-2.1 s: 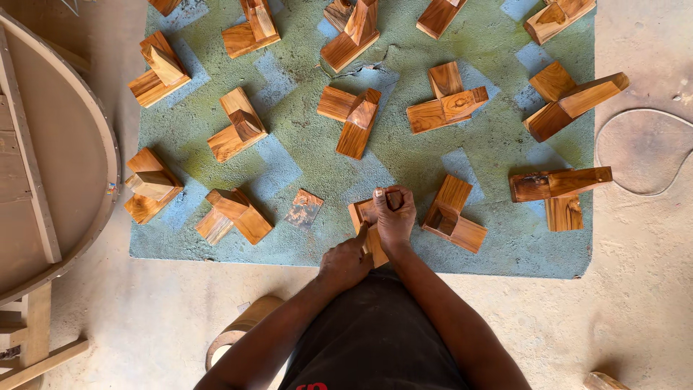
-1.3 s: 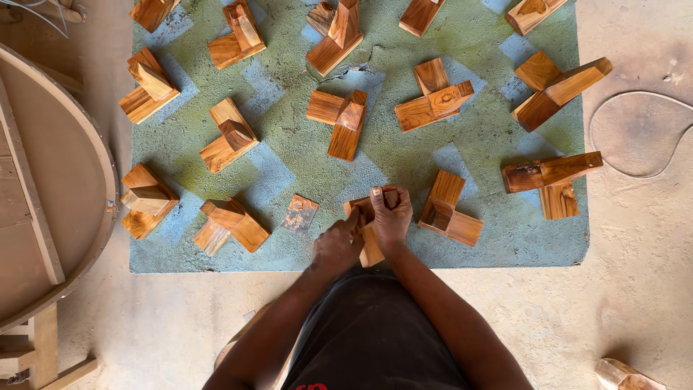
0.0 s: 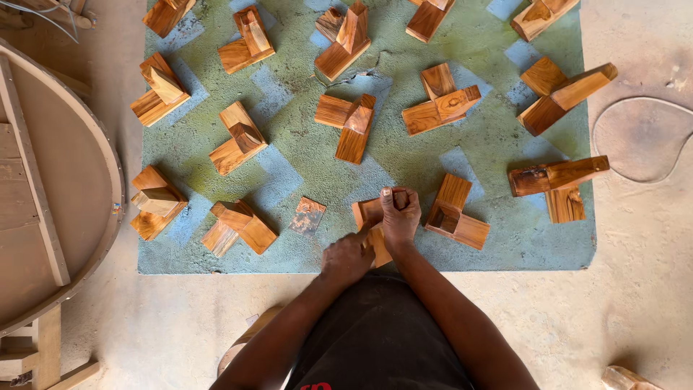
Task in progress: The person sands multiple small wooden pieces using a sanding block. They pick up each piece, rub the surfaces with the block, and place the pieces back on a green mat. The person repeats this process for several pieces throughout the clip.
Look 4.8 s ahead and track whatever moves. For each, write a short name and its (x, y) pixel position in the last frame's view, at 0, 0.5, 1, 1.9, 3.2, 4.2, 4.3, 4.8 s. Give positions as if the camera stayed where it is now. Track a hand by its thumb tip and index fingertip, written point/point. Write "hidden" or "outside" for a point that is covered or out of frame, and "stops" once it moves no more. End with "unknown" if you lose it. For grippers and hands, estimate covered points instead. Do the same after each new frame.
three-armed wooden furniture leg: (375, 225) (389, 201) (385, 204) (381, 200) (379, 200) stops
left hand: (370, 248)/(366, 223) (340, 232)/(338, 214) (339, 231)/(336, 211) (382, 220)/(387, 199) (378, 223)/(382, 201) (369, 247)/(378, 221) (366, 249)/(377, 221) (362, 246)/(373, 220)
right hand: (385, 193)/(392, 195) (353, 200)/(366, 187) (389, 242)/(405, 206) (387, 234)/(395, 190) stops

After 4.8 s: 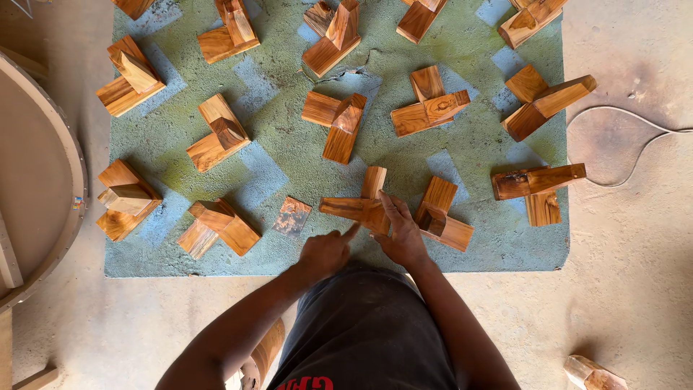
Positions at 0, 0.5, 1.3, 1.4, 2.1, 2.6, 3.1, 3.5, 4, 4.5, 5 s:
three-armed wooden furniture leg: (364, 206) (363, 204) (363, 205) (363, 205) (370, 207) (378, 219) (371, 218) (376, 231) (378, 216) (349, 207) (371, 218)
left hand: (347, 246)/(357, 220) (351, 233)/(357, 213) (340, 240)/(344, 219) (335, 234)/(337, 211) (332, 241)/(328, 220) (315, 226)/(308, 205) (319, 215)/(318, 195) (307, 212)/(305, 195) (306, 221)/(288, 193) (339, 196)/(323, 185) (317, 197)/(316, 207)
right hand: (370, 236)/(381, 191) (369, 236)/(380, 191) (370, 235)/(381, 190) (370, 235)/(381, 190) (380, 239)/(391, 199) (389, 246)/(393, 233) (395, 239)/(403, 225) (391, 252)/(389, 245) (384, 243)/(394, 237) (347, 233)/(361, 218) (403, 209)/(409, 202)

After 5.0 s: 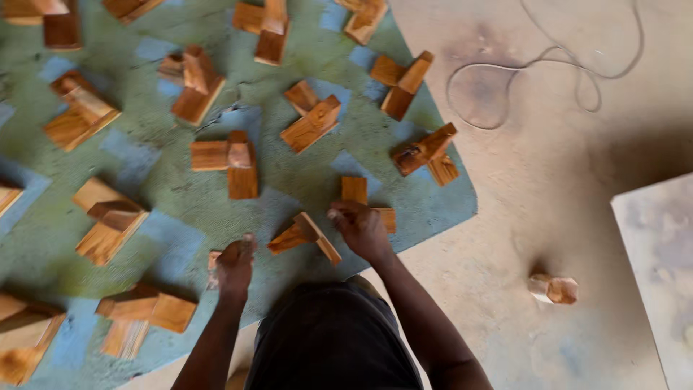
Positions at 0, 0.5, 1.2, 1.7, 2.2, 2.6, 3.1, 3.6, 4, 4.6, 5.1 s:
three-armed wooden furniture leg: (304, 235) (304, 233) (321, 226) (322, 223) (322, 225) (322, 225) (323, 224) (325, 223) (325, 224) (326, 227) (332, 218)
left hand: (250, 236)/(253, 246) (319, 241)/(312, 221) (340, 243)/(316, 216) (342, 253)/(326, 224) (350, 263)/(336, 232) (341, 241)/(320, 214) (344, 252)/(331, 225) (336, 238)/(325, 216) (306, 254)/(297, 232) (301, 271)/(295, 253) (259, 250)/(246, 232)
right hand: (330, 215)/(334, 207) (300, 196)/(299, 194) (335, 175)/(317, 192) (336, 171)/(321, 189) (334, 173)/(321, 191) (333, 173)/(321, 191) (333, 171)/(321, 190) (327, 174)/(320, 188) (327, 176)/(321, 190) (316, 209)/(327, 190) (355, 235)/(358, 213)

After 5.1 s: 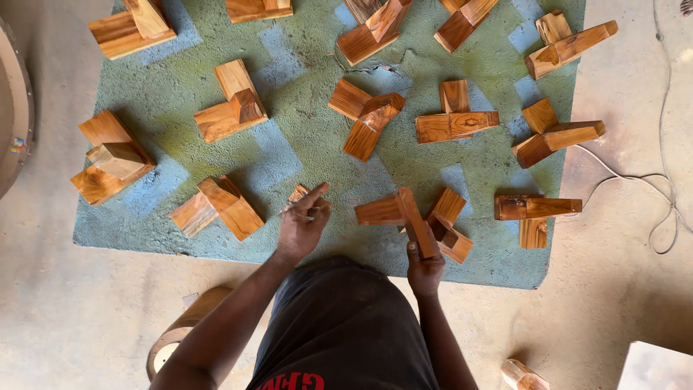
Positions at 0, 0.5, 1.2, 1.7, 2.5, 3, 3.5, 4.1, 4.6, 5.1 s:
three-armed wooden furniture leg: (403, 217) (407, 224) (396, 249) (392, 247) (380, 215) (391, 221) stops
wooden furniture leg with a pale streaked arm: (217, 206) (217, 206) (217, 206) (217, 206) (217, 206) (217, 206) (217, 206) (222, 203) (231, 216) (206, 201)
left hand: (328, 208)/(324, 184) (379, 208)/(382, 190) (342, 213)/(341, 197) (348, 219)/(349, 203) (328, 203)/(330, 185) (338, 209)/(338, 190) (298, 246)/(289, 230) (225, 237)/(218, 221) (210, 222)/(207, 204) (192, 214)/(188, 198)
right hand: (411, 243)/(424, 225) (405, 249)/(420, 234) (404, 282)/(426, 257) (392, 282)/(414, 254) (375, 239)/(360, 227) (399, 259)/(399, 254) (328, 225)/(326, 215) (230, 180)/(252, 153) (283, 220)/(284, 195) (235, 197)/(239, 173)

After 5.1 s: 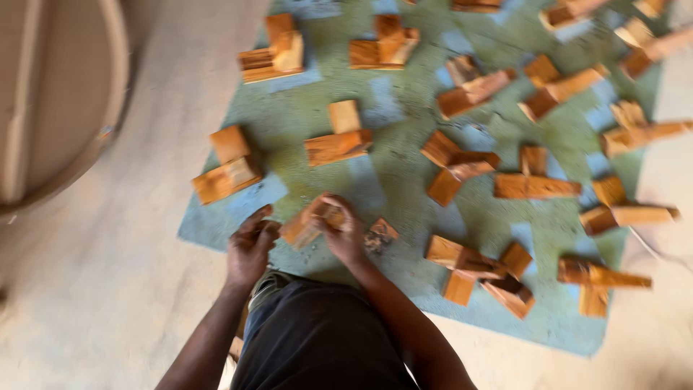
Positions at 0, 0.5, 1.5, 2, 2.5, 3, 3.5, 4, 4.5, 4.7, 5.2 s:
wooden furniture leg with a pale post: (230, 168) (230, 168) (230, 168) (230, 168) (230, 168) (230, 168) (230, 168) (230, 168) (230, 168) (242, 174) (272, 185)
left hand: (272, 226)/(268, 210) (266, 199)/(271, 181) (329, 231)/(331, 213) (337, 235)/(336, 220) (350, 244)/(347, 229) (356, 240)/(357, 222) (306, 228)/(311, 217) (229, 216)/(234, 204) (197, 189)/(204, 177) (198, 183)/(207, 171) (249, 194)/(260, 180)
right hand: (314, 217)/(324, 197) (333, 222)/(341, 210) (471, 283)/(496, 281) (528, 309)/(521, 295) (353, 249)/(390, 220) (380, 255)/(421, 222) (401, 233)/(409, 225) (273, 248)/(286, 218) (276, 194)/(294, 154) (276, 190)/(283, 172) (331, 163)/(322, 186)

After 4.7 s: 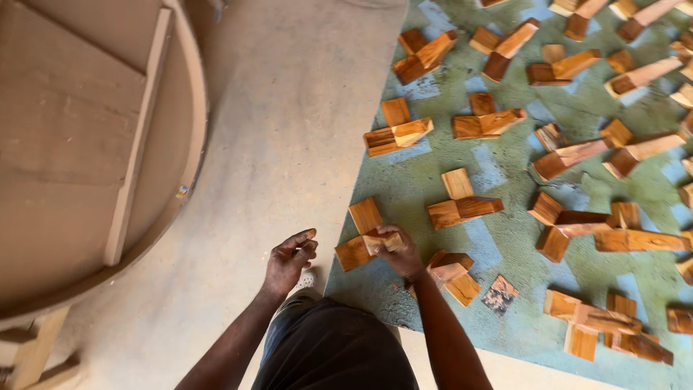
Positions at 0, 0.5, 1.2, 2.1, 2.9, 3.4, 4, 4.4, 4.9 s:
wooden furniture leg with a pale post: (366, 237) (390, 246) (391, 234) (389, 232) (389, 241) (386, 239) (386, 238) (386, 238) (379, 234)
left hand: (312, 245)/(314, 232) (360, 254)/(364, 238) (367, 274)/(376, 246) (365, 270)/(374, 239) (355, 265)/(366, 239) (361, 250)/(376, 224) (356, 252)/(373, 232) (356, 260)/(371, 241) (344, 257)/(349, 234)
right hand: (375, 246)/(378, 229) (425, 219)/(412, 240) (421, 220)/(412, 223) (419, 217)/(423, 228) (408, 225)/(414, 231) (402, 223)/(419, 231) (402, 221)/(419, 229) (401, 221)/(417, 226) (376, 244)/(390, 228)

